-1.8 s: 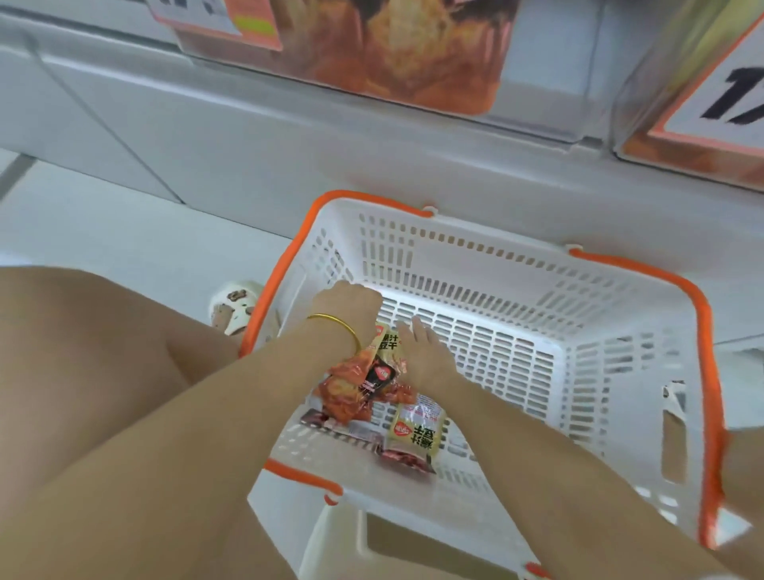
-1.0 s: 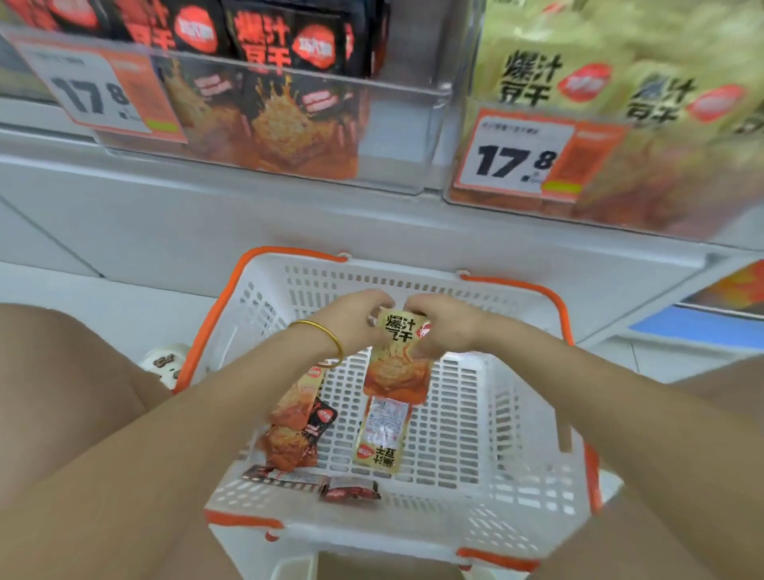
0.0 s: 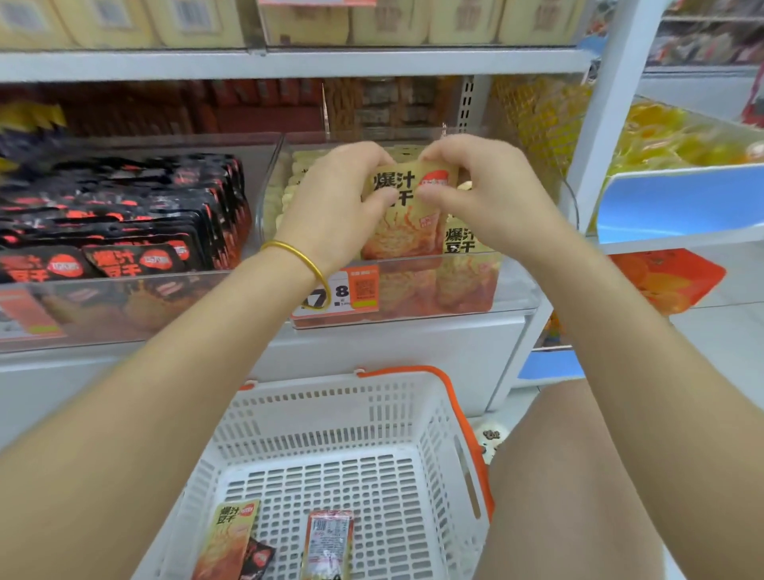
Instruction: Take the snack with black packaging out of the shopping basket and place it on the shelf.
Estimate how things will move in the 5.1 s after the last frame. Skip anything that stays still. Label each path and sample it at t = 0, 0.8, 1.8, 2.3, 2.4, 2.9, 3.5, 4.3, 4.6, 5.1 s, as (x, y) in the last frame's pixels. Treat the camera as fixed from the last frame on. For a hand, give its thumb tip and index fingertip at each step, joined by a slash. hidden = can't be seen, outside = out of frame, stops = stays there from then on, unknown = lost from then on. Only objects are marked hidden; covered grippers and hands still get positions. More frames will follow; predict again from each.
yellow dried tofu snack packet: (406, 215) (406, 255) (408, 269) (408, 276) stops
yellow dried tofu snack packet: (327, 547) (327, 547) (316, 559) (293, 492) (285, 483) (334, 437) (491, 178) (474, 259) (474, 272) (474, 272)
left hand: (395, 177)/(394, 162) (397, 240)/(385, 226) (241, 485)/(249, 476) (257, 504)/(248, 497) (268, 471)/(263, 488) (304, 453)/(313, 415) (451, 153)/(456, 142) (451, 227)/(447, 218) (291, 387)/(302, 385) (186, 465)/(204, 450)
right hand: (416, 184)/(413, 158) (406, 239)/(407, 225) (330, 577)/(314, 504) (316, 478)/(306, 479) (316, 481)/(303, 480) (341, 408)/(342, 383) (512, 183)/(521, 112) (502, 222)/(498, 208) (345, 378)/(337, 377) (226, 539)/(258, 502)

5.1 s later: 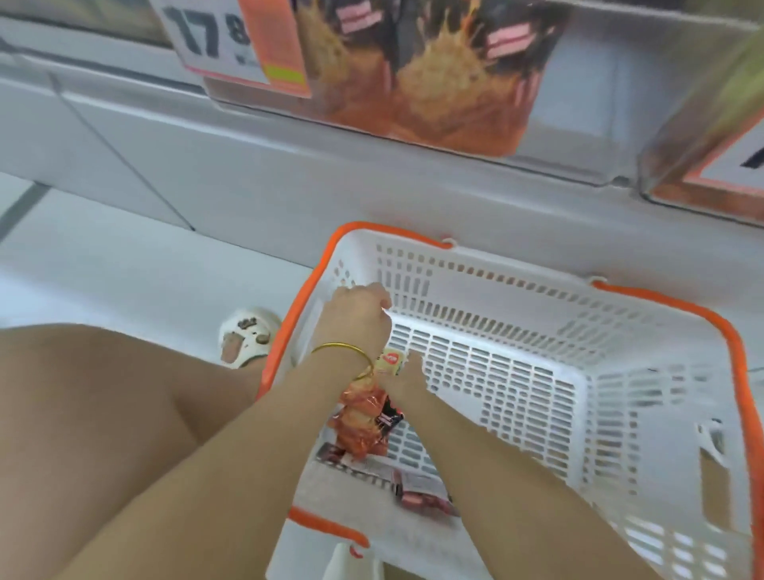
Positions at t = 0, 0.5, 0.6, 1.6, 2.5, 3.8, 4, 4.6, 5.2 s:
yellow dried tofu snack packet: (374, 383) (397, 363) (445, 358) hidden hidden hidden hidden hidden hidden
black dried tofu snack packet: (371, 426) (371, 426) (371, 426) (371, 426) hidden (373, 392) (394, 335) outside outside
left hand: (369, 307)/(384, 297) (395, 308)/(375, 277) (435, 314)/(416, 286) unknown
right hand: (375, 377)/(403, 355) (407, 361)/(398, 356) (449, 354)/(436, 346) unknown

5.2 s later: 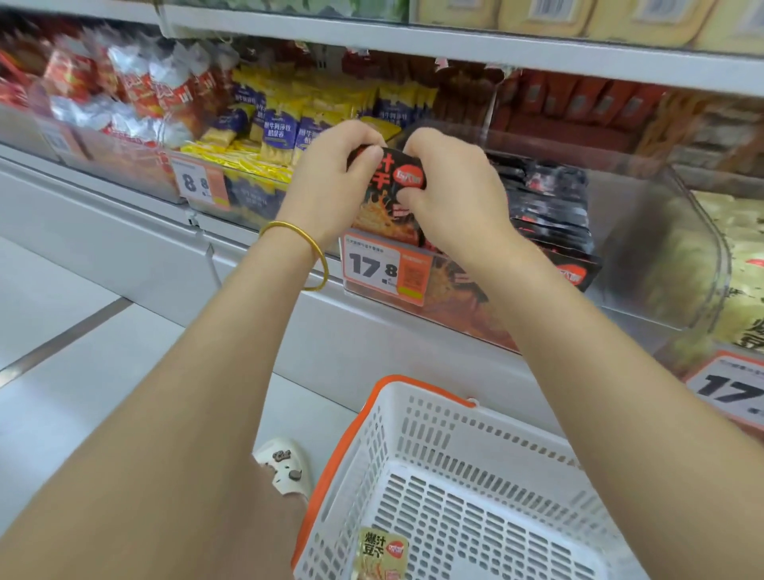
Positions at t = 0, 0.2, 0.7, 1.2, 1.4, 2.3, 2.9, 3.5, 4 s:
black dried tofu snack packet: (388, 195) (390, 200) (389, 217) (379, 223) (383, 233) (378, 238) stops
black dried tofu snack packet: hidden hidden hidden hidden hidden outside (408, 512) (463, 291) (459, 218)
left hand: (375, 143)/(383, 146) (380, 145)/(386, 150) (379, 178)/(385, 173) (372, 194)/(370, 185) (380, 206)/(376, 190) (404, 452)/(394, 442) (417, 472)/(398, 439) (469, 263)/(466, 242) (458, 193)/(460, 177)
right hand: (403, 181)/(408, 161) (380, 185)/(413, 178) (386, 198)/(406, 197) (378, 212)/(393, 208) (385, 218)/(397, 214) outside (443, 520)/(432, 533) (500, 279)/(522, 233) (481, 204)/(489, 177)

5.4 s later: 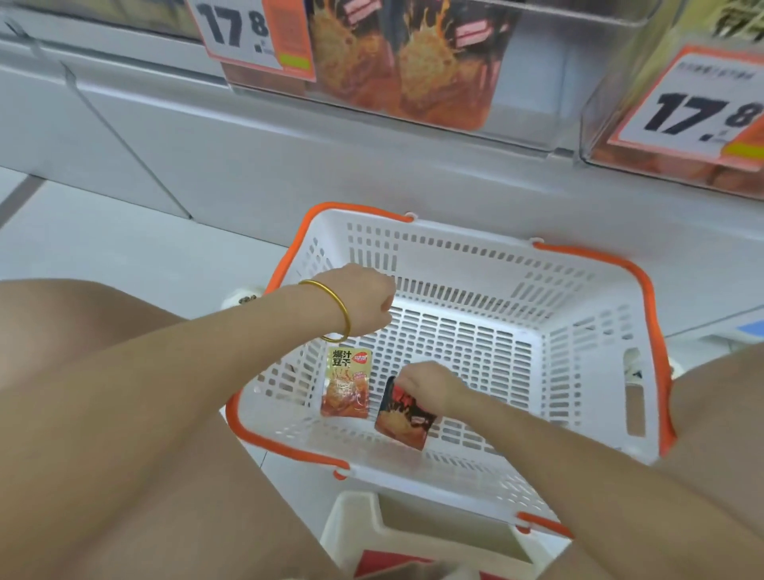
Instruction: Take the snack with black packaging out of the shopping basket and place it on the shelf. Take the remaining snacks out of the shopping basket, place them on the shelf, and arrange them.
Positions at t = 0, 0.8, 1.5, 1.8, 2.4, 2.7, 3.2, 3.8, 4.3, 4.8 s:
black dried tofu snack packet: (406, 414) (396, 99) outside outside (349, 15) (337, 15) stops
yellow dried tofu snack packet: (347, 381) (347, 381) (347, 381) (347, 381) (347, 381) (347, 381) (344, 379) (341, 401) (450, 315) outside
left hand: (391, 307)/(385, 305) (370, 49)/(376, 13) outside outside outside (323, 86)/(319, 77) (340, 293)/(341, 279) (346, 292)/(351, 281) (458, 269)/(470, 238) outside
right hand: (396, 372)/(410, 386) (408, 100)/(427, 30) outside outside outside (370, 98)/(380, 99) (357, 392)/(358, 349) (361, 382)/(352, 367) (460, 313)/(468, 295) outside

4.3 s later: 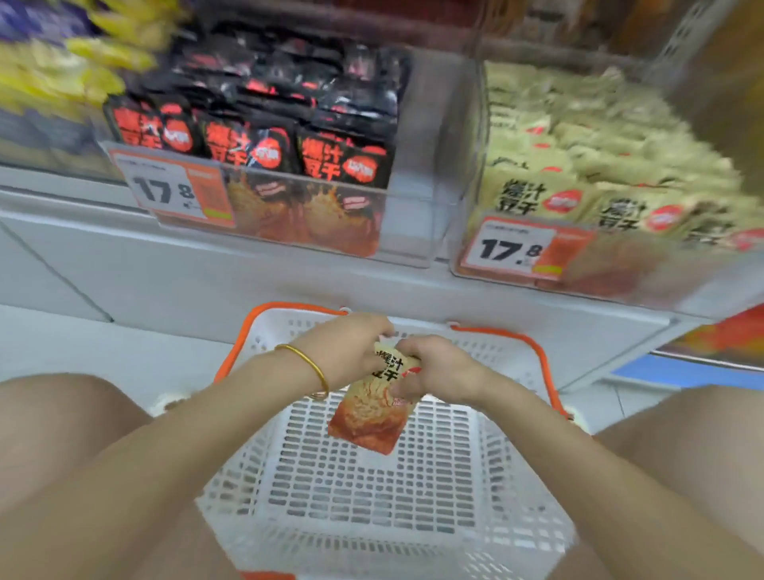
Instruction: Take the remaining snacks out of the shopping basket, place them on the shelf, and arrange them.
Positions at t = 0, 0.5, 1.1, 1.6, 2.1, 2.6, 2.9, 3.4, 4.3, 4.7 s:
yellow dried tofu snack packet: (376, 401) (715, 160) outside outside outside outside outside (729, 248) (693, 264) (693, 264)
left hand: (380, 358)/(389, 328) (641, 131)/(640, 109) outside outside outside outside outside (751, 207)/(738, 204) (668, 138)/(635, 99) (667, 140)/(635, 99)
right hand: (387, 396)/(392, 379) (633, 187)/(675, 142) (761, 132)/outside outside outside outside outside (735, 239)/(746, 232) outside/(687, 166) (762, 118)/(676, 174)

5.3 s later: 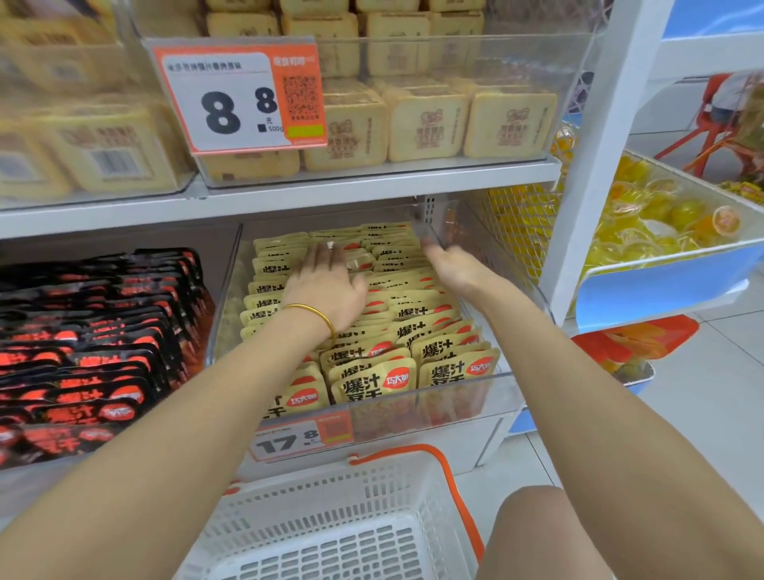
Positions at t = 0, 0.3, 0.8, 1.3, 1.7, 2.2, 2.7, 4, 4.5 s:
left hand: (360, 270)/(337, 243) (359, 277)/(337, 250) (329, 266)/(328, 262) (319, 255)/(320, 257) (315, 256)/(321, 252) (311, 255)/(336, 249) (331, 264)/(323, 240) (368, 321)/(363, 284) (382, 329)/(379, 295)
right hand: (423, 234)/(439, 251) (410, 250)/(420, 257) (360, 245)/(345, 239) (354, 249)/(350, 251) (356, 243)/(351, 245) (360, 250)/(352, 252) (372, 254)/(382, 230) (408, 294)/(447, 261) (403, 312)/(429, 274)

